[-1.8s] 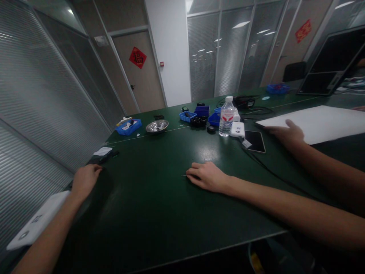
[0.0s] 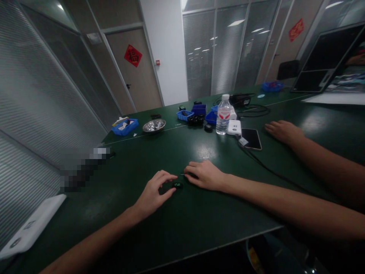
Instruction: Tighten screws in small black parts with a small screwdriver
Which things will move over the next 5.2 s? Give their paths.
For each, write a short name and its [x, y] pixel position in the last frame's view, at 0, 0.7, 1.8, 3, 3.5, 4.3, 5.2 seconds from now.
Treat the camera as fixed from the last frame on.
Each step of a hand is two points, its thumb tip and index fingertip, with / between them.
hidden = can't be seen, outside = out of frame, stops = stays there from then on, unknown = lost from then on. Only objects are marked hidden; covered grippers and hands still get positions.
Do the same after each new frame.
small screwdriver: [188, 174] [187, 181] [184, 184] [183, 184] [182, 187] [181, 185] [188, 173]
small black part: [173, 186] [168, 186] [170, 186] [170, 186] [172, 190] [170, 188] [175, 197]
left hand: [175, 190]/[179, 179] [175, 189]/[178, 184] [172, 189]/[178, 183] [173, 189]/[179, 183] [176, 194]/[182, 187] [175, 190]/[180, 183] [174, 189]/[179, 185]
right hand: [188, 178]/[186, 175] [188, 186]/[187, 182] [185, 188]/[184, 186] [185, 187]/[184, 186] [184, 192]/[185, 191] [182, 189]/[183, 189] [187, 175]/[188, 176]

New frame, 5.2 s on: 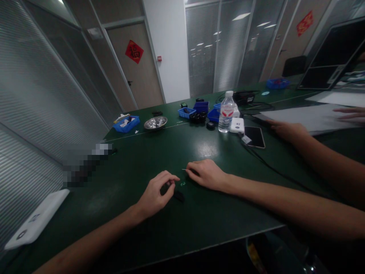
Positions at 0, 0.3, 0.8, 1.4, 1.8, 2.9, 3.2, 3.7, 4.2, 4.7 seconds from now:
small black part: [176, 194] [174, 193] [175, 193] [154, 176] [102, 166] hidden hidden hidden hidden hidden
left hand: [175, 186]/[180, 182] [180, 197]/[180, 195] [180, 198]/[179, 191] [154, 180]/[157, 175] [106, 169]/[105, 165] [101, 169]/[102, 165] [100, 170]/[104, 167] stops

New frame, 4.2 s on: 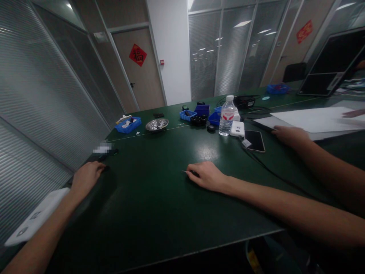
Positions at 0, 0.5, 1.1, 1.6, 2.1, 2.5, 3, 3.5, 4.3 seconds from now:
small screwdriver: [189, 172] [190, 172] [190, 172] [188, 172] [188, 176] [187, 178] stops
small black part: hidden hidden [104, 167] [170, 174] [170, 178] [171, 179] [170, 180] [170, 179] [172, 181]
left hand: [104, 168]/[105, 167] [104, 168]/[105, 168] [103, 169]/[104, 168] [174, 178]/[175, 175] [176, 180]/[178, 176] [176, 182]/[178, 178] [176, 182]/[180, 178] stops
right hand: [188, 174]/[188, 175] [189, 174]/[189, 175] [189, 174]/[189, 175] [187, 175]/[187, 175] [186, 178]/[188, 179] [187, 180]/[188, 180] stops

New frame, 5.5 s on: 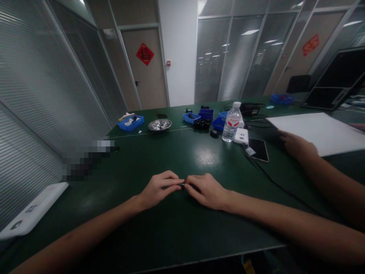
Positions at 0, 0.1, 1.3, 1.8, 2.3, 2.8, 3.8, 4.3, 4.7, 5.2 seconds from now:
small screwdriver: [188, 184] [188, 184] [193, 178] [194, 174] stops
small black part: [177, 185] [177, 184] [177, 184] [177, 188] [178, 189] [126, 163] [101, 161] hidden hidden hidden
left hand: [178, 189]/[186, 181] [178, 188]/[186, 181] [181, 187]/[188, 177] [180, 193]/[186, 175] [182, 192]/[188, 186] [129, 166]/[131, 162] [103, 165]/[104, 163] unknown
right hand: [186, 187]/[187, 189] [187, 188]/[187, 189] [193, 182]/[194, 179] [195, 175]/[198, 174] stops

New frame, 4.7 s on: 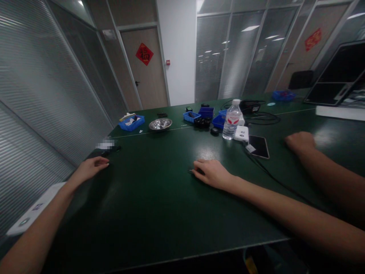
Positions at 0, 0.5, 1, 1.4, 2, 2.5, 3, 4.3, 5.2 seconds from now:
small screwdriver: [196, 170] [196, 170] [196, 171] [196, 171] [195, 171] [195, 175] [194, 179] stops
small black part: hidden hidden hidden [106, 161] [177, 180] [180, 181] stops
right hand: [194, 173]/[197, 172] [194, 172]/[197, 172] [195, 173]/[198, 172] [194, 173]/[197, 172] [194, 173]/[197, 172] [194, 179]/[197, 176] [193, 182]/[198, 181] [192, 183]/[197, 183] [192, 184]/[196, 184]

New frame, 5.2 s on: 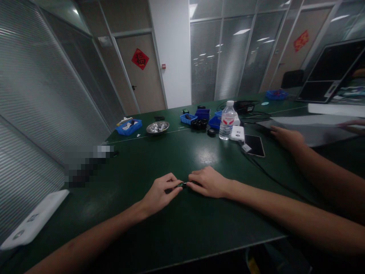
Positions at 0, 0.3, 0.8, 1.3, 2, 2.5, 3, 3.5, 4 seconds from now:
small black part: [177, 186] [177, 186] [175, 185] [178, 187] [177, 187] [176, 186] [176, 186] [170, 179] [175, 186]
left hand: [181, 189]/[187, 186] [181, 188]/[186, 186] [181, 188]/[185, 185] [182, 192]/[187, 187] [182, 190]/[187, 186] [181, 189]/[188, 183] [181, 188]/[186, 184] [177, 179]/[180, 177] [181, 187]/[183, 184]
right hand: [189, 186]/[194, 186] [189, 186]/[194, 187] [188, 185]/[193, 186] [189, 189]/[192, 188] [189, 188]/[191, 189] [188, 187]/[190, 188] [189, 189]/[190, 188] [190, 183]/[191, 183] [191, 178]/[191, 178]

